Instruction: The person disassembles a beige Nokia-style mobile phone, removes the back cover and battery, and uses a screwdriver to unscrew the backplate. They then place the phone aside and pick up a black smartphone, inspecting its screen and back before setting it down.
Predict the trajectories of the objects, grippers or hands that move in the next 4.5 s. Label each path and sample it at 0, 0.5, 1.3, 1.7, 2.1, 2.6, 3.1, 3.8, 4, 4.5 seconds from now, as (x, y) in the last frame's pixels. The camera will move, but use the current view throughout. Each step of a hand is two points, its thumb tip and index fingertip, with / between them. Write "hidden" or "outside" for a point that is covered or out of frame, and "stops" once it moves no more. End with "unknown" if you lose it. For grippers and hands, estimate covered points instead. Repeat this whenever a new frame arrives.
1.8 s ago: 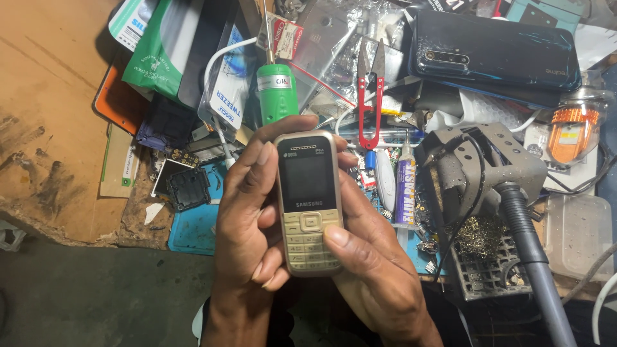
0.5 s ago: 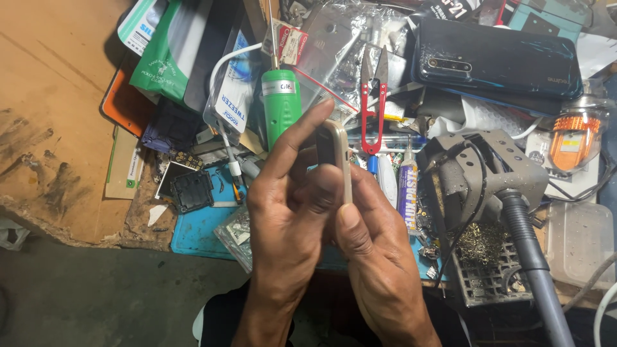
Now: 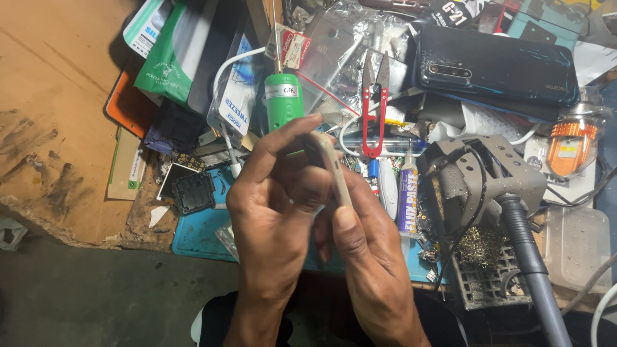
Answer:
beige keypad mobile phone: (332, 180) (327, 199) (339, 193) (318, 185) (290, 177) (245, 189) (252, 193) (287, 189) (315, 176) (345, 177)
left hand: (324, 180)/(315, 119) (284, 187)/(323, 151) (295, 170)/(335, 119) (255, 154)/(294, 112) (217, 151)/(254, 101) (190, 155)/(207, 93) (200, 153)/(229, 95) (230, 166)/(283, 111) (280, 168)/(335, 143) (304, 183)/(364, 154)
right hand: (343, 203)/(327, 171) (315, 229)/(334, 160) (311, 225)/(368, 171) (309, 227)/(355, 162) (313, 231)/(331, 170) (293, 230)/(281, 192) (291, 233)/(281, 209) (316, 228)/(309, 196) (334, 218)/(329, 188) (357, 208)/(349, 181)

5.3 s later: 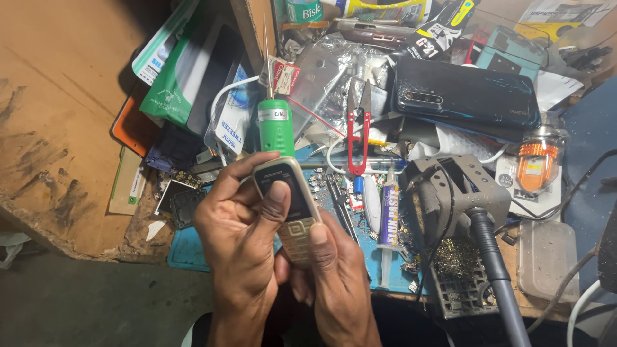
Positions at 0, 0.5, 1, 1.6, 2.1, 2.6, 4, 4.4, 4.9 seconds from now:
beige keypad mobile phone: (291, 212) (366, 200) (356, 203) (297, 211) (274, 232) (326, 216) (339, 203) (316, 208) (234, 199)
green soldering iron: (277, 137) (277, 137) (274, 150) (274, 137) (275, 148) (257, 138) (280, 152) stops
left hand: (285, 185)/(273, 158) (254, 165)/(241, 155) (289, 182)/(247, 151) (268, 171)/(268, 162) (310, 181)/(261, 155) (259, 162)/(247, 152) (307, 181)/(264, 163) (297, 188)/(284, 159) (209, 172)/(209, 160)
right hand: (324, 221)/(282, 223) (405, 224)/(350, 208) (395, 222)/(341, 208) (324, 229)/(285, 219) (309, 257)/(273, 238) (367, 225)/(318, 215) (364, 225)/(332, 203) (352, 223)/(308, 212) (277, 247)/(275, 217)

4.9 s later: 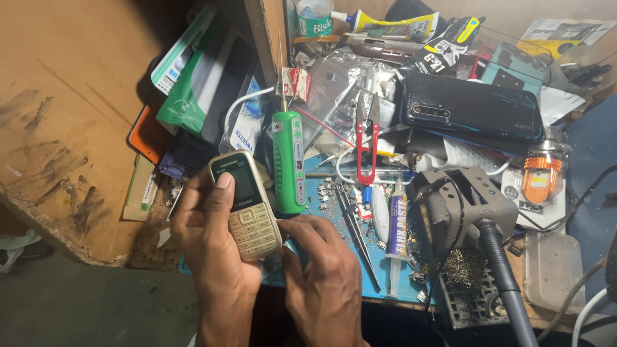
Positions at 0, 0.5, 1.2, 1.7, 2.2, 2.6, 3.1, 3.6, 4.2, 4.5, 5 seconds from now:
beige keypad mobile phone: (245, 205) (211, 212) (257, 251) (250, 259) (253, 259) (247, 258) (256, 244) (260, 255) (315, 271) (314, 266) (305, 263)
grey metal screwdriver: hidden (298, 232) (355, 251) (358, 262) (368, 256) (379, 254) (398, 261) (397, 249) (359, 253) (356, 258) (362, 253)
left hand: (222, 179)/(221, 167) (162, 194)/(198, 150) (293, 226)/(273, 194) (275, 231)/(259, 198) (294, 238)/(270, 202) (269, 222)/(262, 200) (312, 232)/(277, 195) (239, 211)/(253, 188) (257, 208)/(259, 217) (328, 247)/(293, 217) (319, 263)/(294, 217)
right hand: (286, 253)/(285, 224) (307, 243)/(308, 229) (401, 270)/(405, 245) (339, 266)/(339, 246) (358, 258)/(351, 243) (365, 252)/(361, 239) (378, 254)/(378, 241) (375, 251)/(363, 251) (343, 260)/(342, 257) (331, 254)/(338, 255) (346, 254)/(343, 252)

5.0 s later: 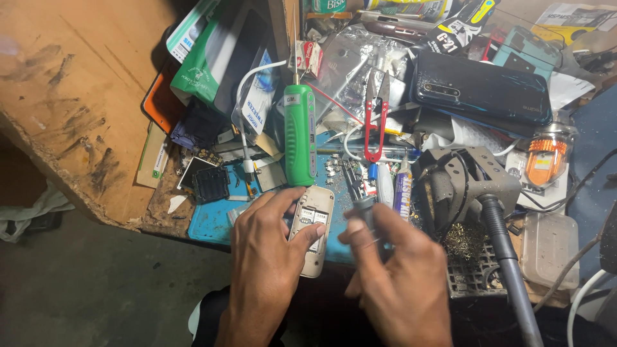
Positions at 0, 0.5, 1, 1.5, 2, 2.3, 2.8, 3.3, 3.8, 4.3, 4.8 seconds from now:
beige keypad mobile phone: (311, 231) (311, 217) (301, 218) (294, 220) (294, 220) (294, 220) (296, 223) stops
grey metal screwdriver: (366, 224) (405, 214) (411, 216) (383, 207) (371, 209) (370, 210) (363, 212) (363, 210) (366, 204) (384, 227) (386, 224)
left hand: (325, 232)/(302, 189) (328, 236)/(304, 196) (321, 238)/(310, 196) (314, 236)/(312, 198) (316, 238)/(313, 196) (315, 240)/(314, 196) (292, 205)/(278, 179) (277, 245)/(236, 212) (284, 241)/(254, 206) (287, 239)/(271, 202) (286, 236)/(270, 203)
right hand: (353, 220)/(348, 221) (419, 207)/(380, 174) (386, 216)/(393, 175) (365, 206)/(406, 162) (353, 211)/(374, 168) (351, 211)/(370, 168) (343, 210)/(352, 167) (343, 217)/(384, 170) (348, 213)/(373, 174) (371, 232)/(396, 203) (377, 232)/(388, 204)

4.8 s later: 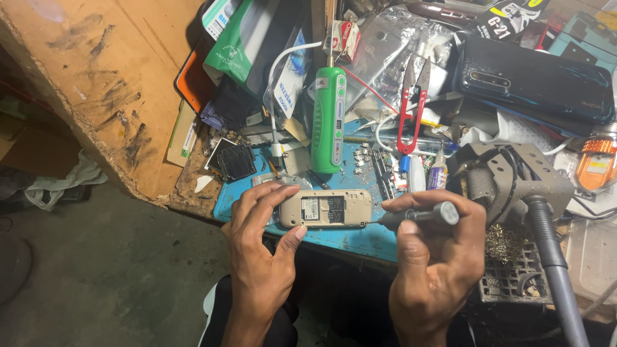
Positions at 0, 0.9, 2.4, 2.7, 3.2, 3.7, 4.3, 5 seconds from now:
grey metal screwdriver: (419, 217) (417, 208) (403, 196) (401, 197) (399, 193) (401, 200) (410, 202) (403, 196)
left hand: (309, 224)/(294, 188) (321, 225)/(301, 190) (322, 222)/(304, 188) stops
right hand: (409, 225)/(423, 196) (388, 202)/(411, 185) (382, 201)/(417, 162) (386, 205)/(411, 157) (378, 205)/(411, 154) (385, 204)/(408, 171) (379, 195)/(412, 169) (391, 197)/(424, 157)

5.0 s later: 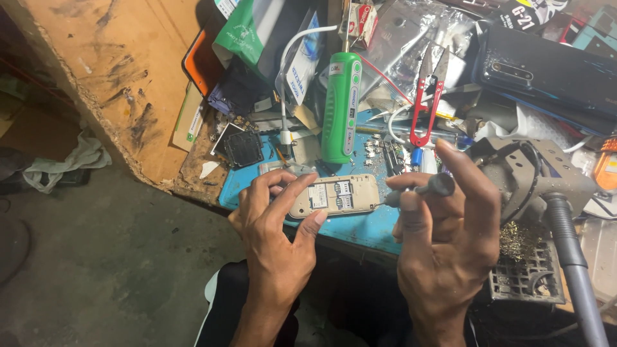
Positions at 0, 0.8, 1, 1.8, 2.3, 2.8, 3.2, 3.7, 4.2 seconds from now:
grey metal screwdriver: (420, 191) (420, 195) (414, 191) (427, 194) (404, 193) (412, 194) (404, 195) (407, 194) (411, 183)
right hand: (407, 191)/(444, 151) (397, 189)/(419, 171) (392, 197)/(412, 163) (419, 188)/(427, 154) (407, 195)/(402, 158) (387, 183)/(404, 156) (393, 192)/(391, 151) (398, 189)/(402, 153) (397, 188)/(405, 141)

